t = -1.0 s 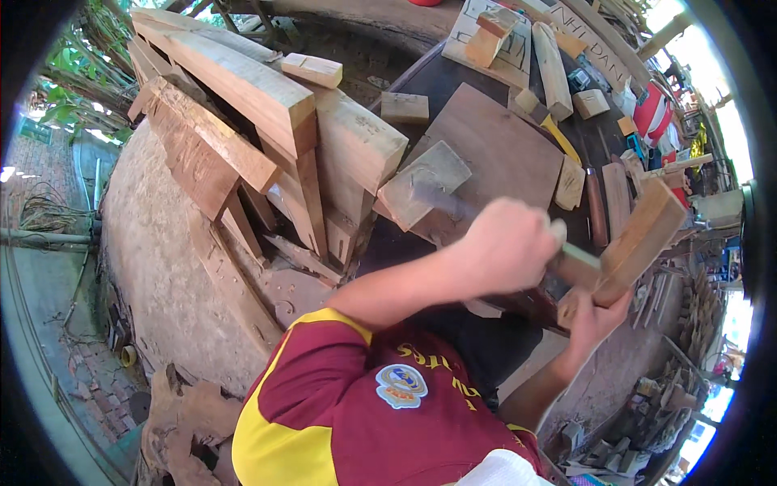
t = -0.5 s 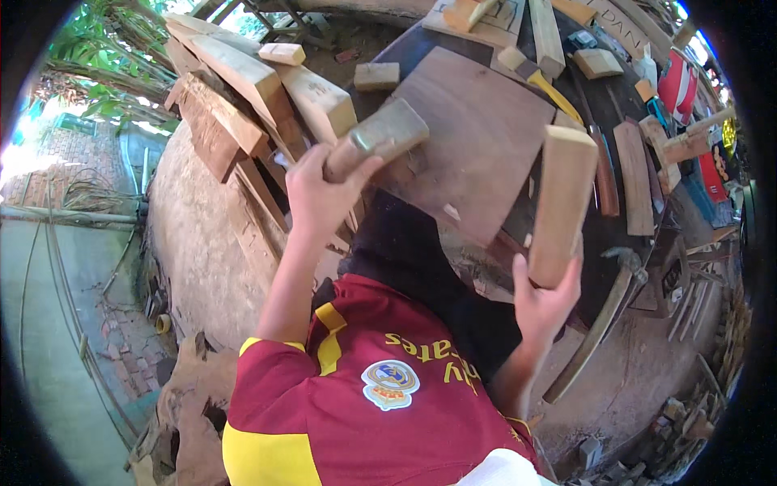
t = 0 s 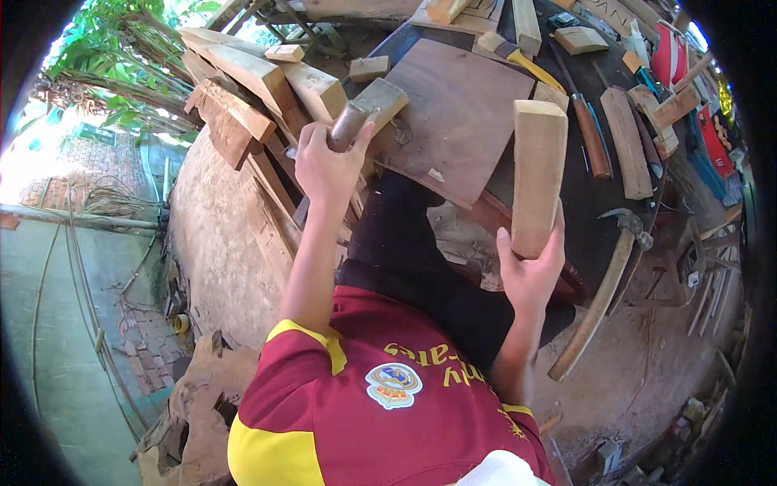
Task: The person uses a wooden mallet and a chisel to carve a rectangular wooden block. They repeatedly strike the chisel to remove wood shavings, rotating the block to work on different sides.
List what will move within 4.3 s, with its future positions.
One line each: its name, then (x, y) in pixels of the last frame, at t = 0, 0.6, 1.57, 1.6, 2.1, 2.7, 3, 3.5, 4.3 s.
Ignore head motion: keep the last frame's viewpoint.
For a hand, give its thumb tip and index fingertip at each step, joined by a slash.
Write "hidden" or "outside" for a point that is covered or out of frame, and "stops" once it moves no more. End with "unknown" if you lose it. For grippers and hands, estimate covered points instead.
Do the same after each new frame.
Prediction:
wood-handled chisel: (330, 139) (454, 139) (448, 96) (447, 96) (456, 107) (461, 124) (455, 144) (401, 242) (429, 129)
long wooden mallet stick: (538, 177) (579, 216) (686, 261) (694, 274) (668, 233) (653, 256) (624, 232) (455, 141) (428, 101)
rectangular wooden block with carved circle: (375, 109) (371, 113) (371, 113) (371, 113) (371, 113) (372, 126) (374, 129) (384, 133) (369, 122)
left hand: (372, 127)/(335, 130) (478, 157)/(479, 134) (480, 91)/(475, 79) (480, 91)/(475, 79) (491, 110)/(487, 97) (493, 128)/(489, 115) (486, 163)/(480, 141) (430, 270)/(427, 256) (458, 138)/(446, 113)
right hand: (509, 230)/(551, 194) (528, 239)/(580, 221) (633, 239)/(683, 257) (655, 238)/(699, 263) (632, 211)/(696, 229) (596, 240)/(676, 261) (552, 249)/(621, 249) (425, 171)/(455, 151) (416, 146)/(428, 130)

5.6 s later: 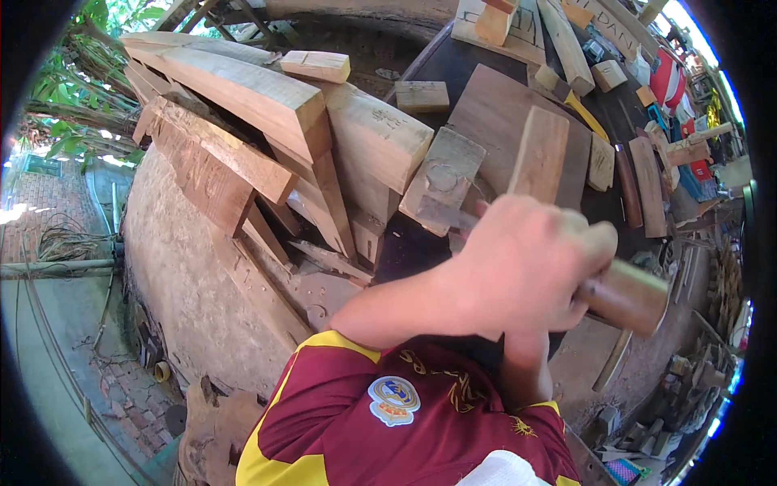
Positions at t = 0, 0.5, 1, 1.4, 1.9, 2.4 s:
wood-handled chisel: (544, 259) (516, 295) (555, 191) (549, 167) (538, 162) (528, 166)
long wooden mallet stick: (532, 188) (505, 194) (547, 275) (586, 272) (654, 302) (633, 220)
left hand: (563, 286)/(573, 259) (545, 323)/(558, 303) (591, 210)/(590, 187) (588, 178)/(584, 160) (583, 172)/(576, 157) (565, 181)/(560, 164)
right hand: (515, 232)/(498, 204) (502, 262)/(490, 226) (532, 302)/(534, 247) (551, 320)/(571, 254) (628, 324)/(655, 285) (608, 276)/(652, 255)

